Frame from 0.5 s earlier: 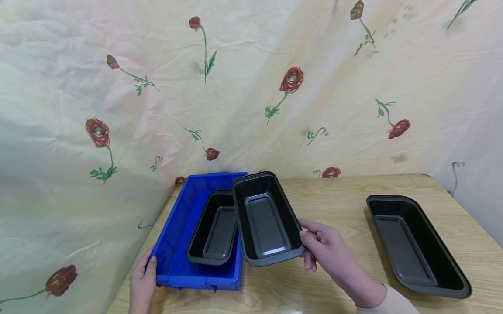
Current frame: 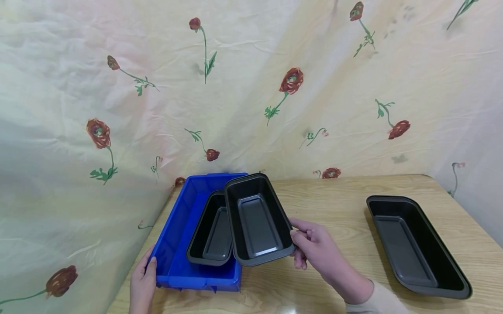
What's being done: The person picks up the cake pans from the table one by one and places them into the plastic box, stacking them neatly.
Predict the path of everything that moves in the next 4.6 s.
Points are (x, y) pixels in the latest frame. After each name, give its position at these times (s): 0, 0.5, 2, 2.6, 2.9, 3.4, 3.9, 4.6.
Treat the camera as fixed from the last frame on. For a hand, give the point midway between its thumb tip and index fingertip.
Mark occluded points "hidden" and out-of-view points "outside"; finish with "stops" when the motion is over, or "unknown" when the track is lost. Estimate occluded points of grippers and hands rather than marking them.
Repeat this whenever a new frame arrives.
dark metal loaf pan: (258, 220) (251, 219) (227, 219) (218, 222) stops
right hand: (295, 227) (289, 225) (259, 224) (248, 225) (247, 226) (246, 228) (243, 229) (241, 232)

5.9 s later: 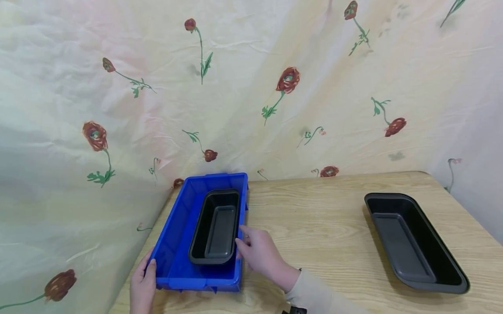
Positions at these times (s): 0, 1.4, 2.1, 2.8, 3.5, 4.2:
right hand: (246, 232) (282, 237) (300, 244) (331, 251) (375, 256) (413, 262)

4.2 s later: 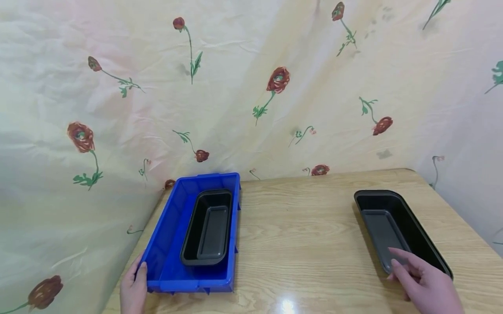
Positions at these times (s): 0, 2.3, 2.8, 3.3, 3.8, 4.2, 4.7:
dark metal loaf pan: (400, 236) (399, 237) (397, 236) (395, 236) (393, 235) (386, 231) (373, 226)
right hand: (400, 256) (458, 268) unknown

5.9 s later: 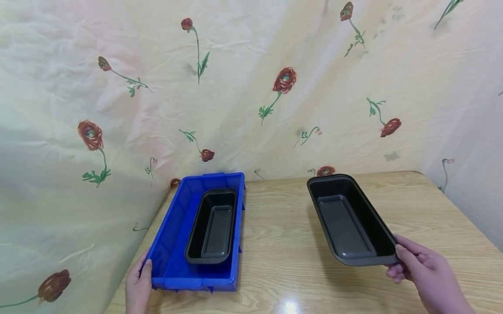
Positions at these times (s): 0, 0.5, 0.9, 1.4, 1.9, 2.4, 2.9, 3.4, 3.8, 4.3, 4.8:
dark metal loaf pan: (351, 221) (340, 218) (330, 217) (320, 217) (310, 218) (296, 219) (283, 217) (273, 214) (266, 213) (253, 212) (241, 213)
right hand: (400, 242) (388, 236) (379, 234) (370, 232) (360, 231) (344, 230) (329, 225) (315, 223) (306, 222) (292, 220) (276, 224)

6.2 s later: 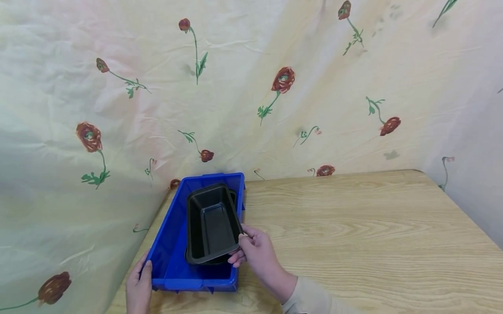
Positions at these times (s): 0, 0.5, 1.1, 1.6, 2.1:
right hand: (246, 229) (242, 228) (239, 226) (239, 236) (237, 246)

